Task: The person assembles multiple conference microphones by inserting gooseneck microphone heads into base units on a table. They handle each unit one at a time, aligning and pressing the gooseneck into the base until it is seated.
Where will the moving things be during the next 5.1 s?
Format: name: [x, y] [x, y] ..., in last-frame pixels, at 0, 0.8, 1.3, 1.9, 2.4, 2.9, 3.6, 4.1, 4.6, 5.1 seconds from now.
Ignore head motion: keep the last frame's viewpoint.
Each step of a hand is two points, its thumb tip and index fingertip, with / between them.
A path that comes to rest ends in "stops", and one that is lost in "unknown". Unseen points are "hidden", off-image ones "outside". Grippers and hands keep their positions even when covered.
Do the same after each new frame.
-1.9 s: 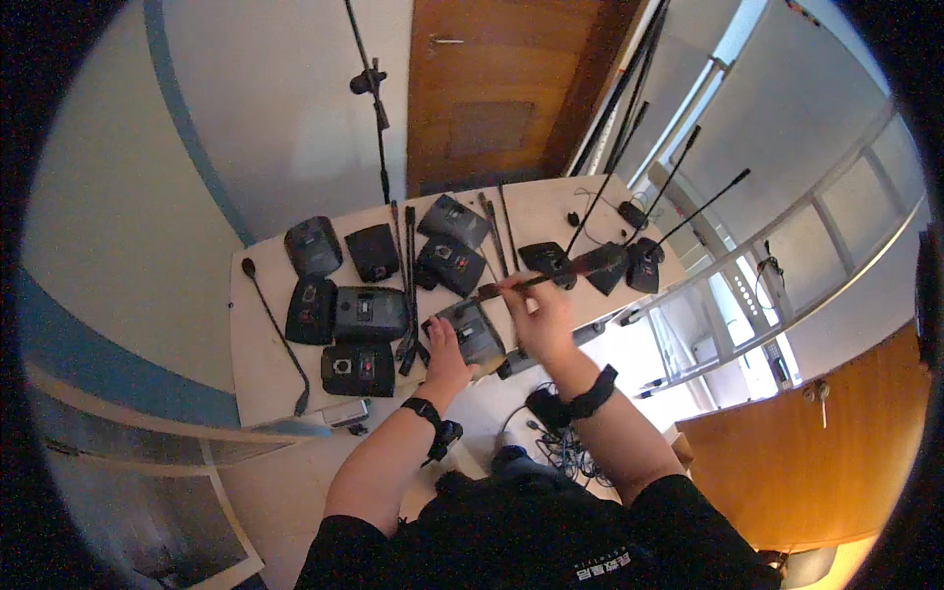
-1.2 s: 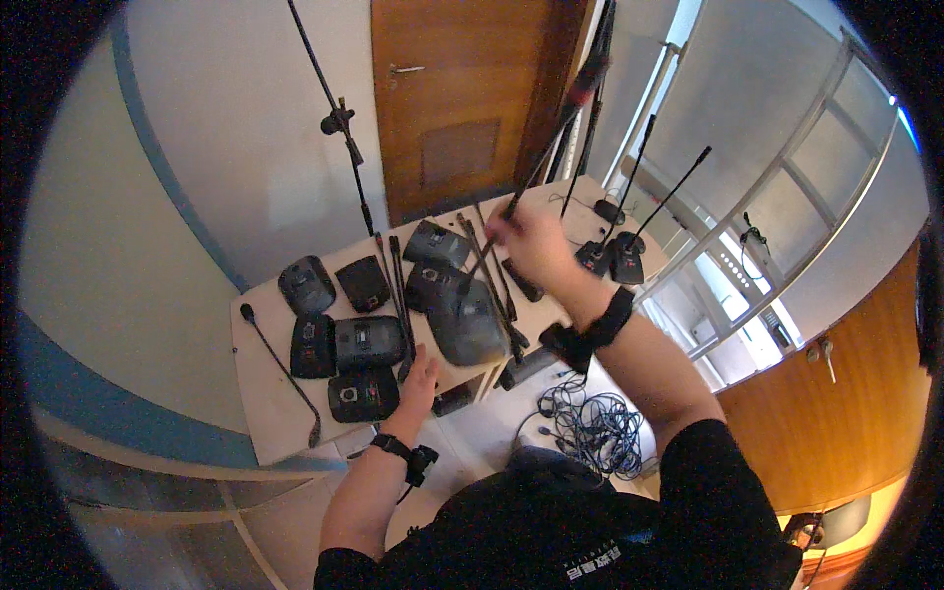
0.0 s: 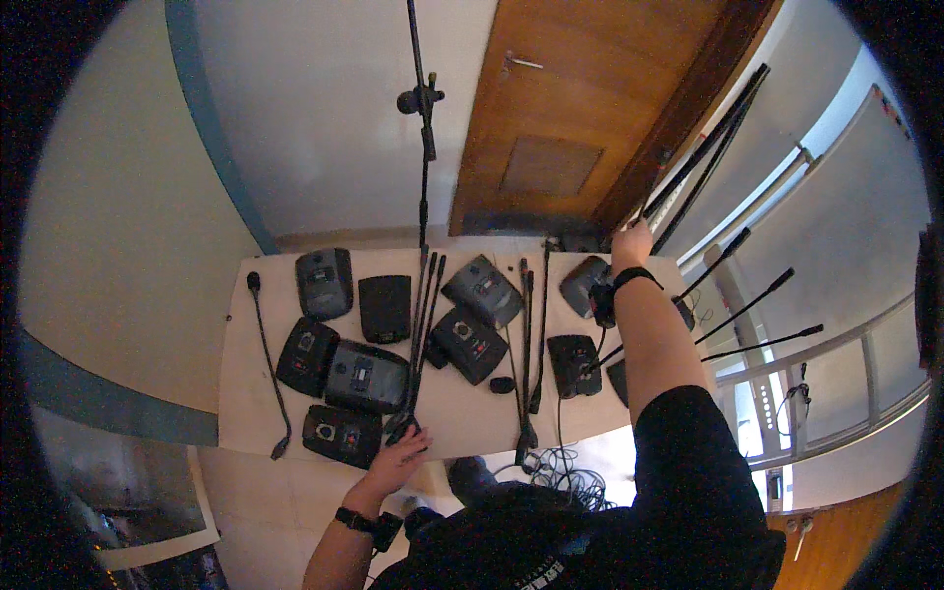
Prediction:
slim black gooseneck microphone: [543, 327] [542, 295] [556, 269] outside outside [500, 433] [346, 346] [289, 411] [291, 419] [311, 384]
left hand: [422, 459]/[430, 442] [422, 460]/[431, 443] [424, 455]/[433, 438] [381, 474]/[378, 446] [398, 489]/[396, 452] [374, 436]/[353, 419] [359, 448]/[317, 412] [366, 451]/[327, 412] stops
right hand: [630, 228]/[630, 224] [544, 329]/[552, 331] [547, 290]/[550, 285] [700, 432]/[680, 429] [575, 423]/[557, 420] [446, 413]/[438, 407] [351, 401]/[350, 397] [350, 411]/[345, 408] [360, 415]/[352, 408] [345, 417]/[343, 412]

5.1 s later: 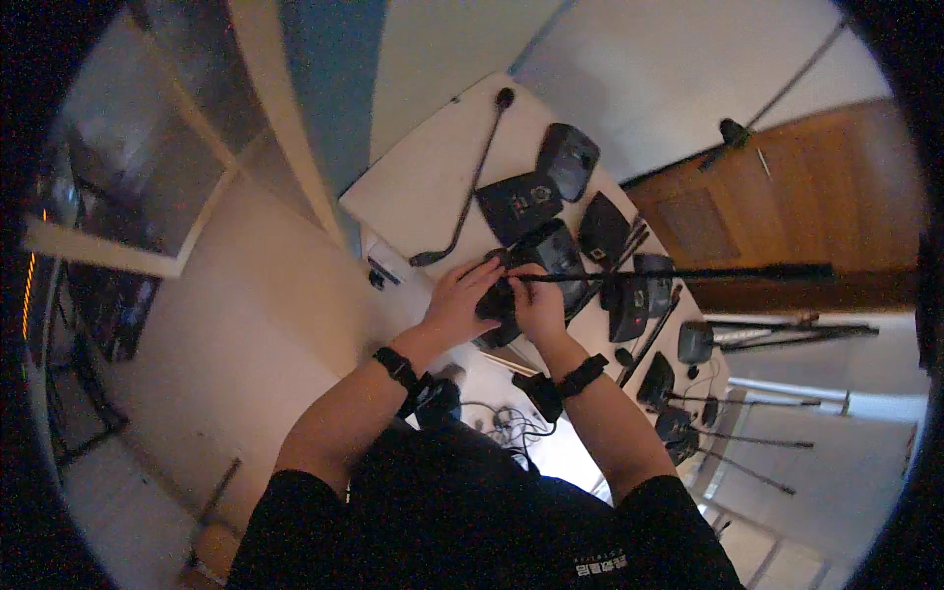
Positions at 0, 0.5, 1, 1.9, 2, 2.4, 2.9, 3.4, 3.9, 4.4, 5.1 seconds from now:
slim black gooseneck microphone: [671, 274] [645, 261] [645, 69] [457, 48] stops
black microphone base: [500, 307] [494, 299] [446, 204] [405, 194] stops
gooseneck microphone with round foam head: [475, 180] [475, 180] [475, 180] [475, 180] [475, 180] [472, 182] [700, 228] [791, 364] [767, 398] [750, 398] [682, 327]
gray microphone base: [550, 252] [550, 252] [550, 252] [550, 252] [550, 252] [550, 252] [550, 252] [554, 265] [551, 264] [543, 269] [488, 291]
left hand: [493, 323]/[500, 270] [471, 317]/[486, 264] [427, 259]/[413, 193] [384, 253]/[375, 200] [383, 254]/[374, 201] [390, 248]/[379, 201] [430, 257]/[420, 224] [518, 274]/[489, 248] [524, 260]/[501, 241] [520, 243]/[485, 226] [471, 278]/[438, 249]
right hand: [512, 282]/[512, 276] [505, 279]/[507, 274] [468, 155]/[479, 161] [451, 219]/[481, 209] [452, 225]/[483, 214] [436, 233]/[450, 243] [604, 234]/[608, 224] [714, 357]/[713, 347] [678, 386]/[682, 380] [652, 374]/[662, 371] [641, 332]/[642, 321]

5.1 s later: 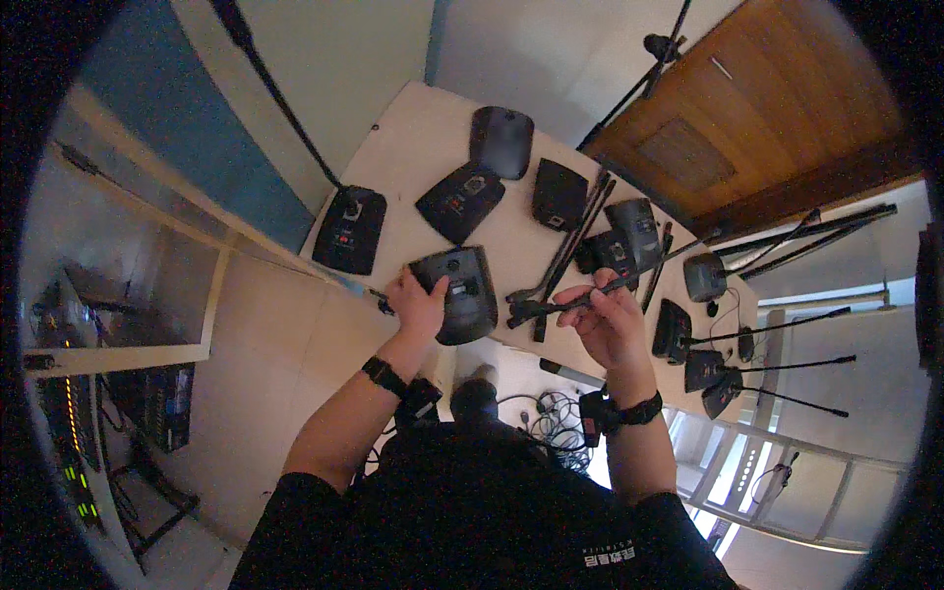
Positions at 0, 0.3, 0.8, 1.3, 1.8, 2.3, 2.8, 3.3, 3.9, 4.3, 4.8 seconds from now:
gooseneck microphone with round foam head: [631, 276] [588, 268] [548, 244] [549, 229] [577, 232] [584, 224] [579, 220] [567, 207] [574, 223] [577, 228] [569, 219]
left hand: [445, 284]/[407, 267] [456, 287]/[421, 255] [472, 300]/[460, 266] [475, 313]/[440, 249] stops
right hand: [601, 292]/[601, 279] [565, 277]/[565, 264] [488, 271]/[488, 266] [486, 264]/[489, 253] [482, 273]/[486, 257] [474, 273]/[483, 260] [475, 265]/[483, 254] [483, 259]/[482, 249] [485, 268]/[483, 255] [479, 264]/[487, 254] [471, 266]/[474, 250]

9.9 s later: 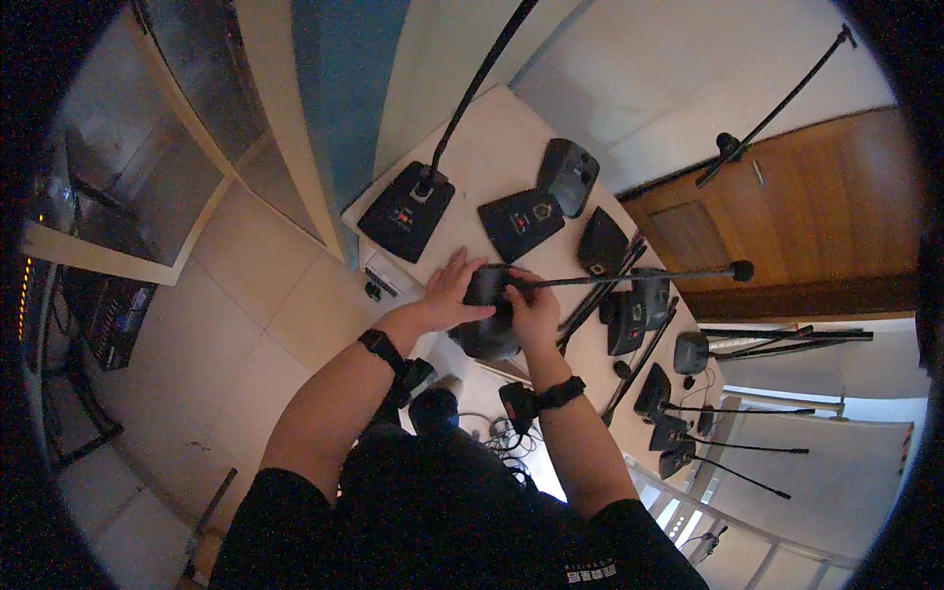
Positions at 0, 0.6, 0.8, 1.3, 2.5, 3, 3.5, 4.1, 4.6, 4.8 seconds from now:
gooseneck microphone with round foam head: [627, 276] [627, 276] [630, 279] [632, 278] [626, 279] [625, 277] [654, 274] [754, 212] [643, 71] [633, 91]
gray microphone base: [488, 310] [489, 310] [489, 310] [489, 311] [486, 311] [475, 311] [484, 306] [543, 241] [514, 143] [500, 146]
right hand: [504, 287]/[516, 277] [506, 288]/[520, 280] [507, 288]/[519, 277] [505, 288]/[521, 282] [507, 290]/[514, 277] [501, 289]/[506, 275] [577, 275]/[588, 265] [659, 194]/[669, 193] [571, 86]/[576, 88] [568, 94]/[574, 96]

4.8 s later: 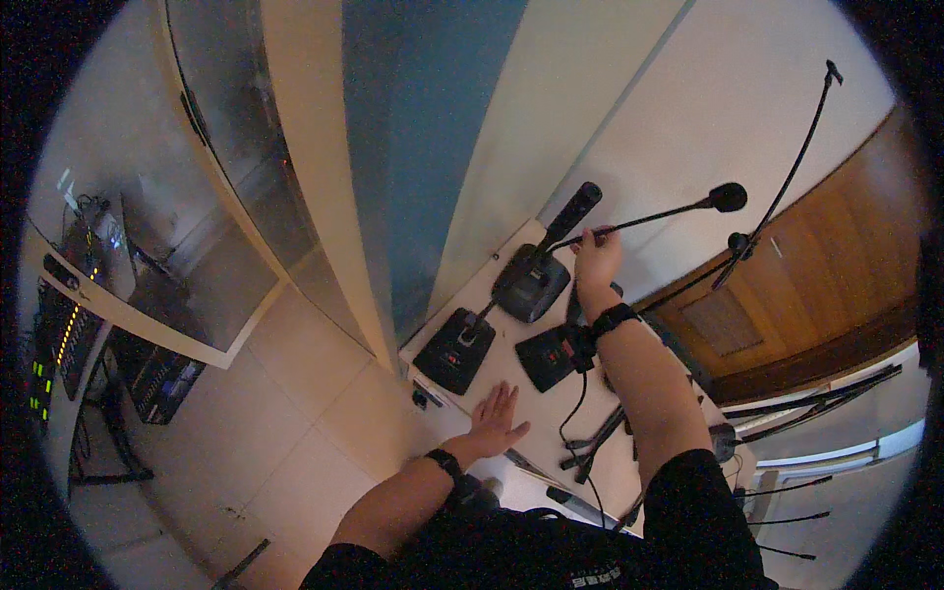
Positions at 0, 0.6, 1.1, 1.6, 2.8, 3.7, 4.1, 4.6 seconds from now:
gooseneck microphone with round foam head: [643, 220] [657, 237] stops
gooseneck microphone with red ring: [650, 406] [650, 406] [629, 397] [638, 398] [601, 330] [371, 395] [426, 367] [489, 324]
gray microphone base: [674, 398] [674, 398] [674, 398] [674, 398] [674, 398] [660, 382] [677, 391] [679, 439]
left hand: [529, 426]/[513, 390] [507, 423]/[500, 385] [501, 418]/[495, 381] [499, 411]/[495, 377] [581, 420]/[580, 425] [450, 474]/[453, 472] [492, 455]/[487, 456] [507, 426]/[509, 427]
right hand: [587, 230]/[593, 231] [690, 310]/[697, 299] [581, 429]/[587, 443] [606, 424]/[598, 432] [585, 471]/[587, 453] [649, 390]/[678, 366] [673, 383]/[705, 374] [684, 429]/[706, 413]

